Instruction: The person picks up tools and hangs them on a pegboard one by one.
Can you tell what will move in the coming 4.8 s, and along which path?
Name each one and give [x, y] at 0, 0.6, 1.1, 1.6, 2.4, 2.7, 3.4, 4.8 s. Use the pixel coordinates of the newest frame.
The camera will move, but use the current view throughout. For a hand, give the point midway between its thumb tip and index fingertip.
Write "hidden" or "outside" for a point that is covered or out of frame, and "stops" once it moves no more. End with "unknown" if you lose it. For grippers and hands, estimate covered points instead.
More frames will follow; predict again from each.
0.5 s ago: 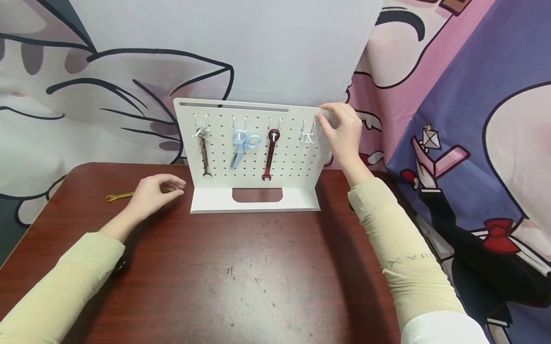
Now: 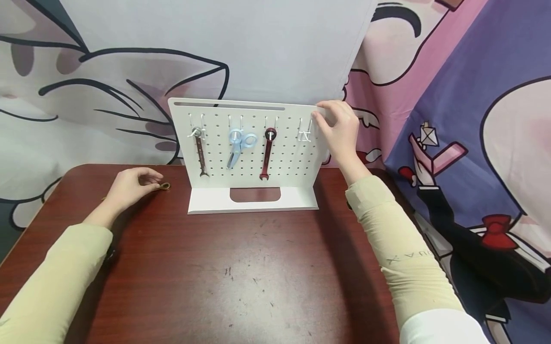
gold combination wrench: [151, 189] [151, 189] [157, 188] [158, 188] [164, 188] [170, 193] [229, 200] [303, 173]
left hand: [158, 181] [151, 185] [152, 188] [151, 187] [161, 188] [175, 185] [232, 190] [308, 158]

